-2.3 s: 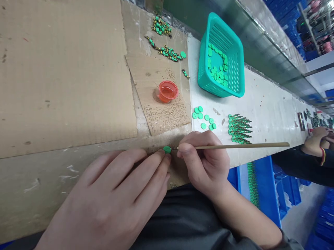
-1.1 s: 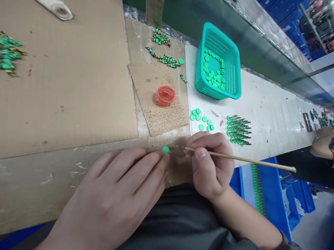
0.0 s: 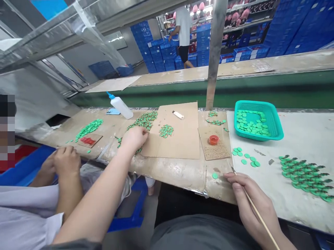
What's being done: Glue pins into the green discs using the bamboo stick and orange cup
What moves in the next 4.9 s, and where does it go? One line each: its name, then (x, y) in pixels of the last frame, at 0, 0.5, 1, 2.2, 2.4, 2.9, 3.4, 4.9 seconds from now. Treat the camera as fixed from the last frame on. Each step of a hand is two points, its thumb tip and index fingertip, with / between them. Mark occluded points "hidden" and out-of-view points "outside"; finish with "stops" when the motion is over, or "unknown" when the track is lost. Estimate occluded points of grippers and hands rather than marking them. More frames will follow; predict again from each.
bamboo stick with needle tip: (254, 207) (243, 189) (250, 199) (251, 161) (250, 164) (235, 158) (224, 167) (222, 153)
green and gold pin figure: hidden (207, 173) (205, 175) (215, 169) (216, 169) (216, 171) hidden (215, 171)
left hand: (156, 130)/(152, 124) (199, 169)/(200, 172) (205, 174)/(203, 176) (212, 169)/(215, 169) (212, 169)/(216, 169) (213, 173)/(218, 173) (214, 172)/(219, 175) (213, 171)/(215, 172)
right hand: (234, 185)/(227, 181) (211, 176)/(210, 178) (238, 181)/(227, 174) (243, 171)/(243, 178) (243, 173)/(242, 180) (224, 166)/(226, 176) (221, 169)/(216, 175) (215, 163)/(218, 171)

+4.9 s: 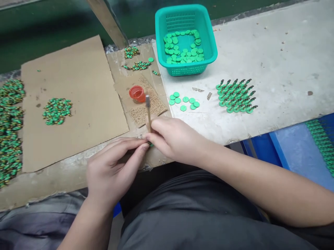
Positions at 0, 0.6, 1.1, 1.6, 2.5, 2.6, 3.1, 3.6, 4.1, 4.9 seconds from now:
bamboo stick with needle tip: (149, 115) (160, 132) (151, 152) (192, 130) (183, 118) (172, 116) (163, 120) (162, 173) (207, 123) (200, 132)
green disc: (151, 144) hidden hidden (82, 191) (154, 146) (155, 146) (155, 150) (154, 149) (154, 148) hidden
green and gold pin figure: (149, 143) hidden hidden (109, 164) (152, 146) (152, 144) (152, 145) (152, 145) (152, 146) (136, 159)
left hand: (144, 145)/(148, 144) (143, 146)/(147, 146) (142, 148)/(146, 148) (99, 158)/(120, 155) (151, 149)/(154, 143) (151, 148)/(153, 146) (152, 146)/(152, 149) (152, 148)/(151, 151) (153, 148)/(155, 146) (133, 151)/(146, 155)
right hand: (142, 133)/(149, 142) (142, 143)/(144, 152) (143, 146)/(142, 159) (168, 143)/(169, 153) (160, 138)/(164, 145) (155, 140)/(161, 147) (146, 144)/(154, 151) (154, 149)/(154, 162) (174, 135)/(179, 144) (174, 137)/(176, 147)

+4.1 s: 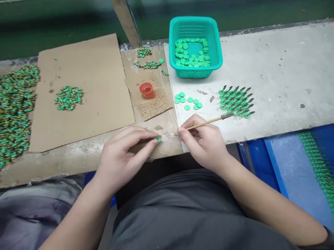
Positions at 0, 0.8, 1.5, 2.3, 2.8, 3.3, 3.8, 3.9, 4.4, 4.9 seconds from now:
bamboo stick with needle tip: (208, 122) (201, 130) (203, 126) (171, 108) (166, 126) (195, 99) (183, 121) (182, 123) (178, 132) (220, 117)
green disc: (159, 139) (152, 150) (160, 137) (163, 139) (163, 139) (163, 138) (163, 139) stops
green and gold pin figure: (156, 138) (148, 140) (158, 136) (161, 138) (161, 138) (160, 138) (161, 139) (160, 139) (160, 138) (158, 137)
left hand: (156, 141)/(158, 139) (150, 131)/(154, 141) (157, 139)/(161, 137) (159, 138)/(159, 139) (159, 137)/(158, 140) (158, 138)/(159, 140) (158, 138)/(158, 143) (158, 138)/(158, 143) (158, 139)/(158, 143) (162, 135)/(160, 137)
right hand: (177, 130)/(181, 139) (177, 133)/(178, 142) (176, 131)/(174, 137) (157, 134)/(163, 140) (158, 138)/(157, 144) (168, 126)/(173, 135) (162, 137)/(162, 146) (162, 138)/(161, 145) (162, 139)/(165, 149) (189, 129)/(190, 134)

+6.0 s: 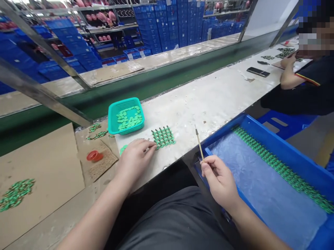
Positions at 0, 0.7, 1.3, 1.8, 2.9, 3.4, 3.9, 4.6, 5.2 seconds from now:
bamboo stick with needle tip: (201, 150) (151, 180) (142, 138) (122, 116) (88, 136) (87, 142) (84, 141) (93, 163) (91, 186)
green disc: (125, 147) (125, 147) (125, 147) (125, 147) (125, 147) (112, 191) stops
right hand: (201, 162)/(200, 168) (146, 209)/(148, 190) (128, 134)/(127, 139) (102, 115)/(102, 121) (80, 150)/(86, 153) (81, 156)/(85, 163) (79, 156)/(84, 162) (83, 173)/(88, 178) (88, 193)/(84, 199)

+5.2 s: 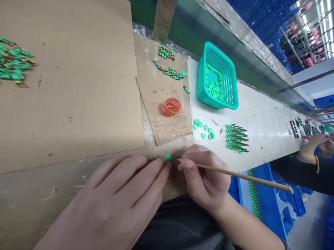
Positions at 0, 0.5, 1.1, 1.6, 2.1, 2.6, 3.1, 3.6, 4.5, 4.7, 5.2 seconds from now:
bamboo stick with needle tip: (232, 174) (232, 172) (220, 158) (218, 156) (215, 156) (220, 164) (202, 176) (190, 173) (199, 170) (198, 169) (212, 170)
left hand: (153, 194)/(171, 170) (154, 195)/(171, 172) (151, 194)/(170, 172) (145, 195)/(167, 173) (144, 193)/(169, 173) (148, 192)/(168, 171) (153, 159)/(167, 145) (154, 157)/(166, 144) stops
right hand: (180, 162)/(182, 173) (177, 162)/(178, 174) (178, 152)/(179, 153) (179, 150)/(179, 149) (181, 149)/(179, 149) (188, 150)/(186, 151) (192, 171)/(187, 157) (188, 170)/(178, 154) (192, 169)/(184, 151) (193, 169)/(182, 151) (203, 163)/(199, 152)

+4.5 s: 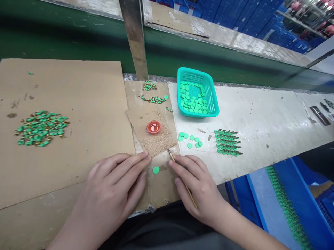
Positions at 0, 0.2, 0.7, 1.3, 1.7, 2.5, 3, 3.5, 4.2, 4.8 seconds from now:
bamboo stick with needle tip: (183, 178) (183, 178) (192, 178) (185, 109) (174, 112) (183, 116) (194, 163) (187, 163) (192, 164) (189, 164)
left hand: (142, 172)/(153, 160) (143, 172)/(153, 160) (142, 171)/(153, 160) (148, 193)/(158, 182) (145, 197)/(157, 183) (148, 194)/(158, 177) (151, 196)/(159, 178) (149, 199)/(160, 178) (151, 203)/(160, 183) (150, 202)/(160, 182)
right hand: (179, 179)/(166, 164) (181, 178)/(166, 164) (186, 172)/(176, 164) (155, 109)/(166, 124) (147, 116)/(160, 129) (153, 119)/(164, 135) (159, 167)/(168, 175) (157, 163)/(160, 169) (157, 170)/(165, 177) (155, 169)/(164, 179)

